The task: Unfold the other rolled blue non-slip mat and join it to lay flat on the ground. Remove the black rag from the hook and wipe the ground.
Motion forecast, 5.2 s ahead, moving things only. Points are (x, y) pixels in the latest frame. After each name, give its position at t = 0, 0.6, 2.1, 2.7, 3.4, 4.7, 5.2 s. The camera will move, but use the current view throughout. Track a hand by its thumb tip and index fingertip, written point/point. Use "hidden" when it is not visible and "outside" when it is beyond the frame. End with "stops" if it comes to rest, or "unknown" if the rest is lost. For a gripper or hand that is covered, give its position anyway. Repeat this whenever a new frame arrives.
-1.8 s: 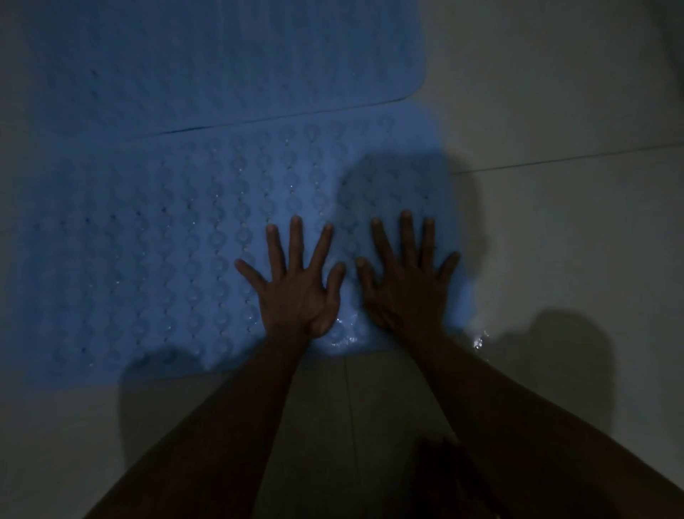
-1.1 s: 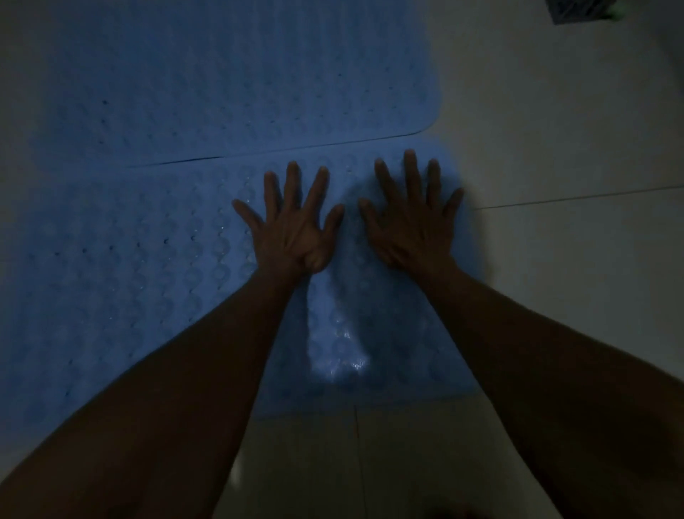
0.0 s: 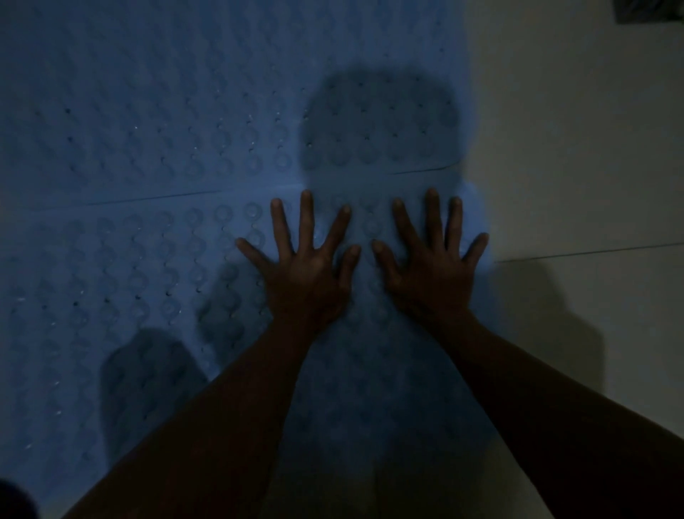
left hand: (354, 248)/(341, 208) (348, 268)/(336, 230) unknown

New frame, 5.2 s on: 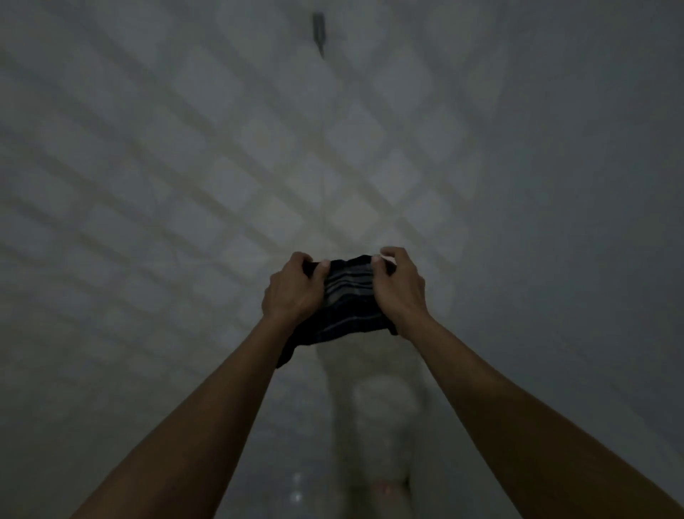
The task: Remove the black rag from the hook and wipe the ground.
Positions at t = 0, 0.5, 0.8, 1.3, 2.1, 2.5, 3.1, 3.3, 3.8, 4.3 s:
black striped rag: (347, 297) outside outside outside outside outside outside outside outside outside
left hand: (327, 257)/(310, 260) outside outside outside (328, 518)/(322, 509) (329, 517)/(323, 503) (329, 516)/(321, 499) outside/(322, 502) outside outside
right hand: (378, 256)/(379, 248) (402, 499)/(388, 492) outside outside (339, 518)/(345, 503) (339, 518)/(346, 502) (338, 518)/(345, 498) outside/(346, 502) outside outside

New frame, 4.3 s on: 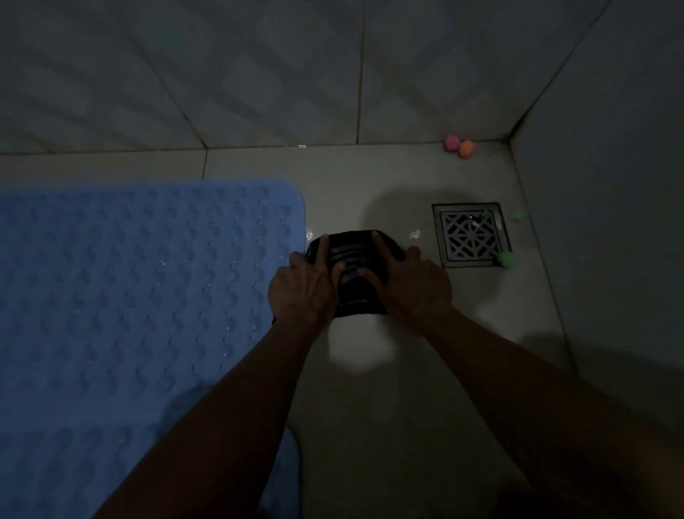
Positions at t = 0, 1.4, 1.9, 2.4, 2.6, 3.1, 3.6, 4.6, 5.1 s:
black striped rag: (353, 273) (355, 352) (364, 435) (361, 516) outside outside outside outside outside
left hand: (341, 264)/(320, 229) (342, 347)/(319, 305) (351, 431)/(324, 381) (347, 507)/(319, 449) outside/(318, 492) outside outside outside outside
right hand: (363, 268)/(380, 228) (365, 353)/(387, 305) (375, 430)/(393, 371) outside/(398, 454) outside/(398, 499) outside outside outside outside

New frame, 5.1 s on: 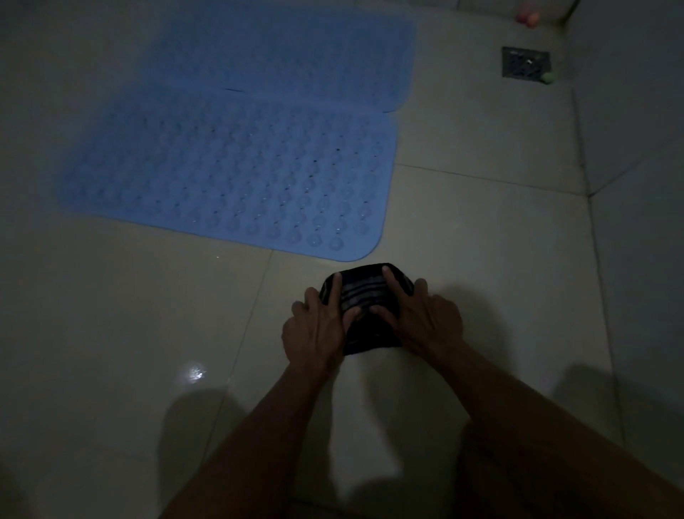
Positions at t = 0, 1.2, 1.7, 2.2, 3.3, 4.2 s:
black striped rag: (366, 307) (228, 277) (169, 271) (123, 261) (39, 233) (15, 183)
left hand: (356, 304)/(333, 270) (210, 277)/(187, 267) (158, 273)/(123, 265) (105, 265)/(68, 262) (27, 235)/outside (3, 179)/outside
right hand: (377, 302)/(392, 262) (233, 268)/(242, 240) (173, 256)/(165, 220) (124, 247)/(113, 220) (42, 218)/(36, 194) (19, 172)/(34, 145)

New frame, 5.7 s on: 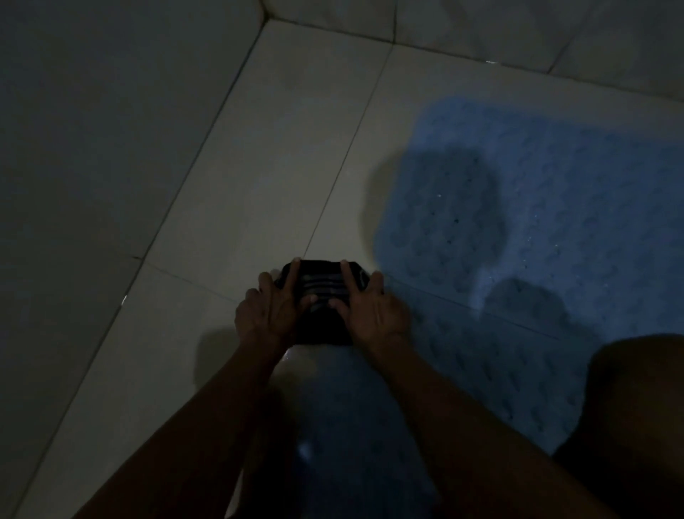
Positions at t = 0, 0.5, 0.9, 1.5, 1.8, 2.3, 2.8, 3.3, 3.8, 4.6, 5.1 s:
black striped rag: (322, 302) (338, 246) (343, 223) (357, 191) (369, 166) (386, 129) (397, 109) (428, 79) (480, 87) (567, 105) (624, 117)
left hand: (312, 290)/(293, 253) (329, 236)/(313, 199) (339, 213)/(323, 177) (352, 181)/(340, 145) (363, 156)/(352, 120) (381, 119)/(368, 84) (391, 99)/(376, 69) (425, 67)/(410, 39) (473, 69)/(459, 48) (561, 87)/(535, 65) (620, 99)/(595, 76)
right hand: (333, 297)/(347, 258) (352, 254)/(364, 214) (351, 216)/(377, 184) (368, 185)/(393, 156) (384, 158)/(406, 133) (400, 123)/(420, 101) (416, 95)/(430, 70) (449, 67)/(464, 43) (500, 77)/(518, 52) (591, 93)/(611, 66) (653, 107)/(672, 79)

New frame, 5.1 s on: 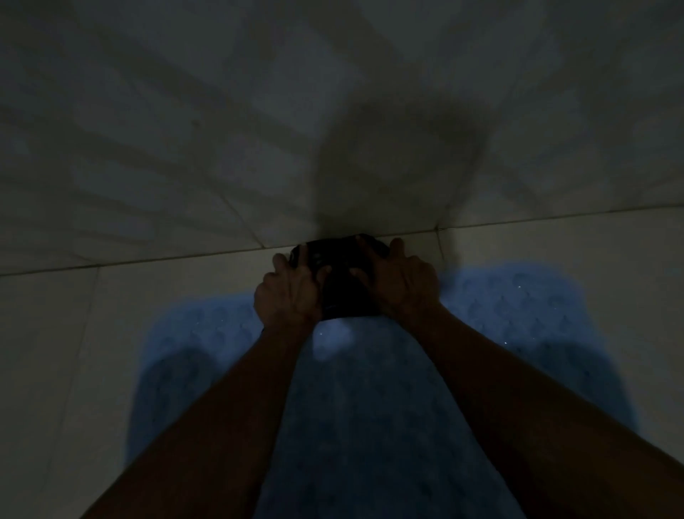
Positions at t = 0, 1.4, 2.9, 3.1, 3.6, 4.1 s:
black striped rag: (340, 276) (484, 262) (665, 286) (676, 317) (681, 355) (657, 343)
left hand: (326, 264)/(301, 243) (470, 253)/(437, 230) (658, 283)/(615, 246) (668, 308)/(623, 270) (672, 342)/(622, 300) (657, 300)/(611, 289)
right hand: (354, 265)/(361, 230) (502, 251)/(507, 218) outside outside outside outside

